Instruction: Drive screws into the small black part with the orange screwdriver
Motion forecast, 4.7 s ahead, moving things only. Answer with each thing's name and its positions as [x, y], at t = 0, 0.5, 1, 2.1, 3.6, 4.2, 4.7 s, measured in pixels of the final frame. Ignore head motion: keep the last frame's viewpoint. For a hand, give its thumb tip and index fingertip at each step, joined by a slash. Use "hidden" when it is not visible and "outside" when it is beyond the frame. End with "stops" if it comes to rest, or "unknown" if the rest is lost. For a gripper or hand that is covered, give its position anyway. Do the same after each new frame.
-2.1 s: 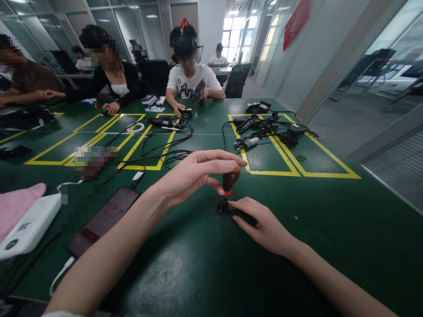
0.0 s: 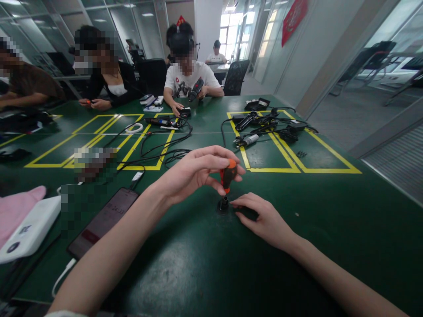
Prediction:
orange and black screwdriver: [227, 178] [226, 179] [227, 179] [218, 177] [224, 178] [224, 181] [225, 182]
left hand: [235, 165]/[238, 165] [239, 174]/[233, 168] [235, 164]/[235, 163] [236, 148]/[228, 171] [241, 153]/[239, 179] [243, 166]/[236, 178] [243, 166]/[242, 172]
right hand: [238, 211]/[229, 208] [240, 206]/[232, 208] [246, 207]/[233, 202] [237, 211]/[227, 199] [236, 212]/[225, 202] stops

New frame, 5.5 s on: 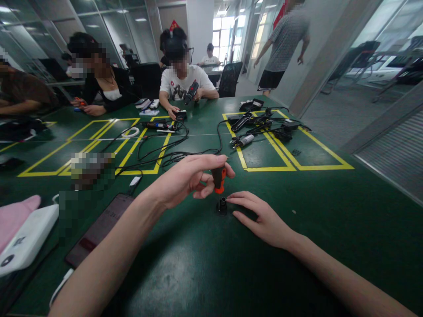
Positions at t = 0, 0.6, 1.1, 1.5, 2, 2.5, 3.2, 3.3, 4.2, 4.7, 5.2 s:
left hand: [232, 157]/[232, 177] [236, 165]/[234, 177] [233, 168]/[237, 174] [234, 169]/[225, 171] [231, 160]/[232, 177] [224, 153]/[231, 175] [232, 166]/[230, 172] [226, 158]/[229, 169] [225, 164]/[226, 165] [225, 165]/[228, 170] [229, 165]/[231, 169]

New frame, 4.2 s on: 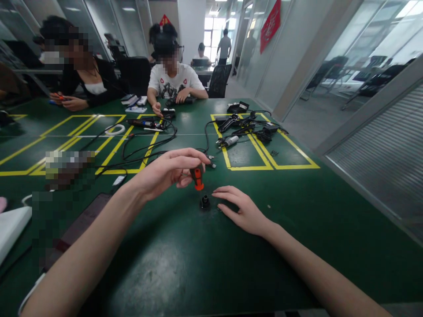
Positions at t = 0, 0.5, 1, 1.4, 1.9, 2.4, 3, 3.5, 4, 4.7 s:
left hand: [205, 164]/[207, 165] [205, 164]/[209, 169] [208, 165]/[211, 169] [213, 174]/[211, 172] [210, 172]/[206, 167] [204, 163]/[203, 166] stops

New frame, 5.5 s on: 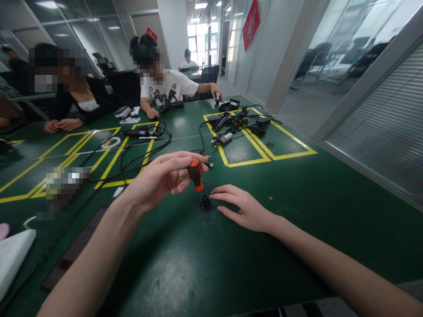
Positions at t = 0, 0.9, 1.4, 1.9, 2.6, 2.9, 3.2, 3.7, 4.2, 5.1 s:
left hand: [198, 161]/[205, 162] [194, 158]/[208, 156] [202, 169]/[205, 165] [202, 164]/[206, 170] [201, 167]/[206, 163] [199, 160]/[203, 170] [200, 166]/[206, 162] [199, 164]/[205, 162] [201, 161]/[198, 162] [199, 162]/[203, 172]

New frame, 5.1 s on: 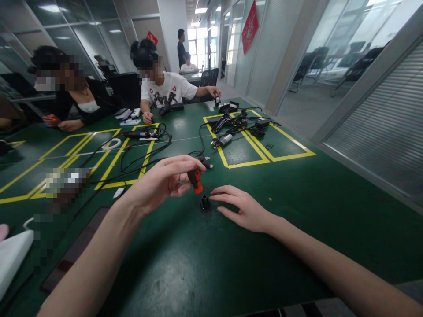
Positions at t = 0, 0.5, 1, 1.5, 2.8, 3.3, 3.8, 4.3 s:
orange and black screwdriver: [196, 181] [196, 180] [195, 181] [198, 181] [191, 182] [194, 185] [194, 187] [188, 189]
left hand: [200, 163]/[203, 173] [202, 168]/[205, 167] [201, 165]/[206, 162] [208, 164]/[213, 158] [203, 158]/[204, 174] [208, 169]/[206, 171] [205, 169]/[209, 165] [210, 181]/[202, 171]
right hand: [218, 208]/[207, 203] [218, 208]/[207, 203] [219, 208]/[207, 203] [219, 208]/[209, 203] [219, 208]/[208, 202] [213, 210]/[203, 196] [209, 209]/[202, 199] [209, 210]/[203, 200]

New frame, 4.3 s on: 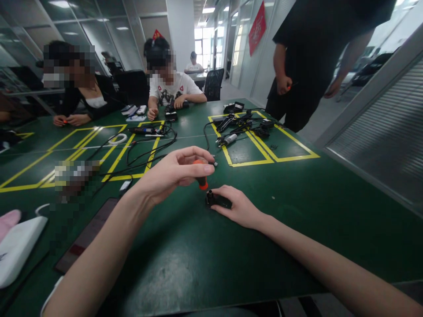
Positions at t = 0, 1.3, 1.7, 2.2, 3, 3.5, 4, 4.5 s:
orange and black screwdriver: [201, 178] [180, 193] [187, 226] stops
small black part with metal base: [210, 200] [218, 196] [231, 203] [232, 208] [254, 198] [264, 189] [216, 178] [206, 183]
small black cap: hidden [217, 186] [223, 191] [223, 197] [232, 199] [232, 199] hidden hidden
left hand: [220, 173]/[211, 165] [206, 173]/[197, 177] [219, 202]/[219, 187] [222, 202]/[221, 197] [204, 183]/[208, 181] [193, 194]/[184, 204] [205, 187]/[205, 188] [194, 185]/[194, 187]
right hand: [212, 206]/[207, 196] [217, 202]/[214, 196] [226, 205]/[227, 209] [227, 210]/[228, 213] [243, 205]/[235, 196] [259, 184]/[246, 176] [214, 185]/[211, 179] [200, 193]/[203, 186]

